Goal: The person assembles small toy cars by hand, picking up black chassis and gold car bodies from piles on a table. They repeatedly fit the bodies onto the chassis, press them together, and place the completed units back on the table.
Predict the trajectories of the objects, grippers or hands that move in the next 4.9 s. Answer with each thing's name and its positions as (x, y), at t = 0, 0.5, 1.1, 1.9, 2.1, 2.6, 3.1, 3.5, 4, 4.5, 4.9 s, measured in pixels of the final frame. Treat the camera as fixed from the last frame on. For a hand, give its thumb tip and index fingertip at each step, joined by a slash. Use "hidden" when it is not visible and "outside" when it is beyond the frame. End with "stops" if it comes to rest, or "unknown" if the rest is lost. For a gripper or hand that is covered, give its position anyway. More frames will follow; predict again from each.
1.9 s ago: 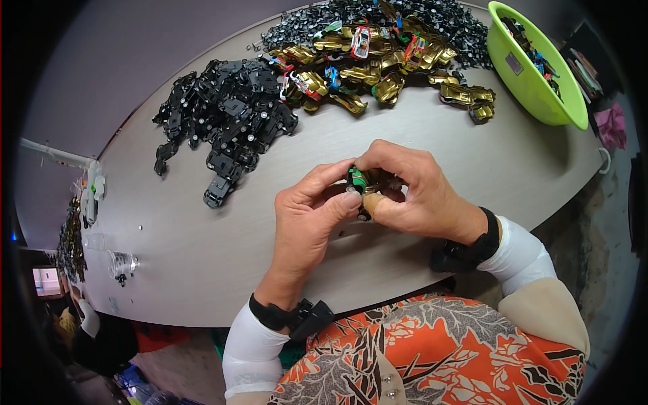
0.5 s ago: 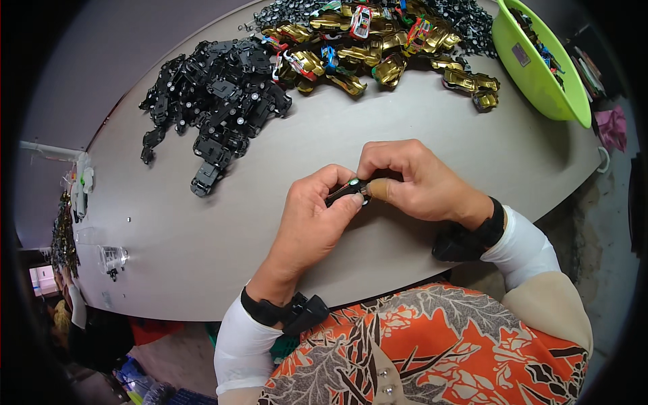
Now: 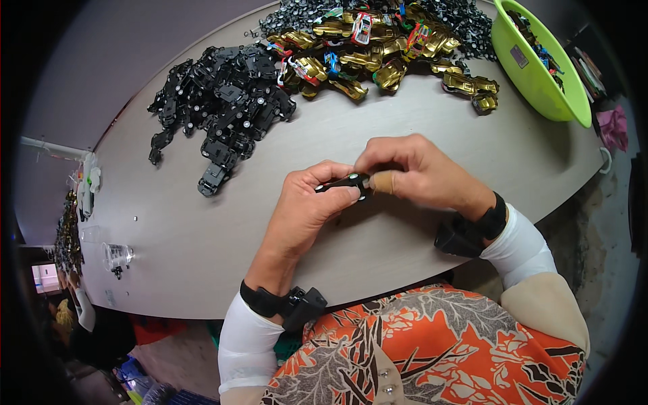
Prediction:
green and gold toy car: (343, 185) (347, 185) (352, 196) (348, 209) (338, 227) (251, 332) hidden hidden hidden hidden hidden
black toy car chassis: (212, 179) (212, 179) (212, 179) (212, 179) (212, 179) (212, 179) (210, 174) (263, 183) (319, 163) (332, 170) (333, 175)
gold car body with blue and green markings: (350, 89) (350, 89) (350, 89) (350, 89) (350, 89) (348, 90) (364, 144) (364, 137) (358, 156) (353, 167) (347, 170)
small dark screwdriver: hidden (392, 158) (377, 185) (378, 190) hidden hidden hidden hidden hidden hidden hidden
left hand: (356, 191)/(357, 176) (359, 178)/(364, 170) (364, 203)/(369, 194) (358, 219)/(362, 212) (347, 239)/(351, 232) (252, 336)/(245, 326) (213, 182)/(204, 169) (260, 183)/(257, 166) (312, 163)/(314, 135) (335, 178)/(338, 157) (336, 175)/(341, 164)
right hand: (377, 183)/(363, 175) (389, 170)/(382, 169) (374, 192)/(373, 185) (372, 207)/(369, 204) (367, 230)/(356, 227) (361, 97)/(356, 95) (391, 128)/(390, 120) (377, 145)/(375, 133) (366, 172)/(358, 153) (366, 183)/(354, 166) (357, 187)/(348, 168)

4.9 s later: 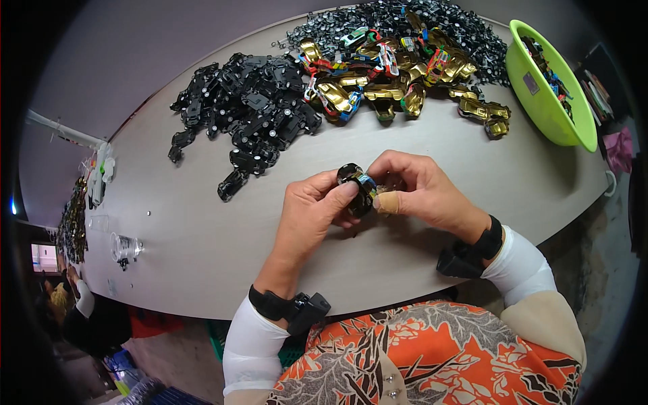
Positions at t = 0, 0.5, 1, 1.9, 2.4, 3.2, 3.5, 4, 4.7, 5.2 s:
black toy car chassis: (352, 189) (351, 191) (351, 188) (357, 193) (364, 196) (355, 203) (360, 212) (361, 214) (350, 195) (359, 208)
gold car body with blue and green markings: (367, 185) (377, 180) (382, 174) (368, 183) (366, 189) (361, 192) (370, 204) (358, 208) (363, 204) (367, 200)
small dark screwdriver: hidden hidden hidden hidden hidden (399, 181) (397, 196) (394, 200) (389, 205) (405, 190)
left hand: (357, 189)/(361, 179) (357, 202)/(354, 164) (354, 202)/(352, 160) (366, 209)/(359, 168) (370, 211)/(365, 167) (369, 213)/(369, 192) (375, 221)/(376, 210) (373, 224)/(376, 221) (352, 189)/(347, 175) (370, 213)/(374, 201)
right hand: (376, 202)/(368, 183) (385, 198)/(376, 171) (387, 191)/(387, 156) (384, 200)/(378, 173) (381, 207)/(372, 183) (393, 193)/(395, 191) (394, 208)/(391, 205) (381, 208)/(376, 203) (384, 213)/(375, 209) (400, 205)/(397, 202)

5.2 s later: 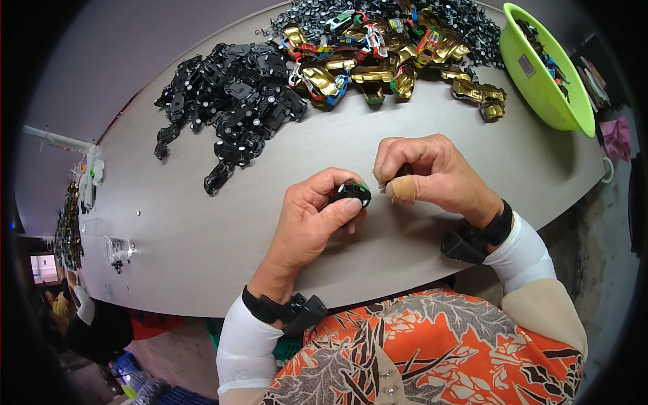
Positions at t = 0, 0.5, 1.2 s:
black toy car chassis: (349, 195) (357, 208) (355, 204)
gold car body with blue and green markings: (357, 187) (370, 201) hidden
small dark screwdriver: (397, 175) (392, 192) (389, 190)
left hand: (360, 200)/(365, 188) (367, 216)/(371, 207) (364, 212)/(367, 206)
right hand: (393, 191)/(389, 188) (388, 207)/(384, 203) (380, 201)/(378, 196)

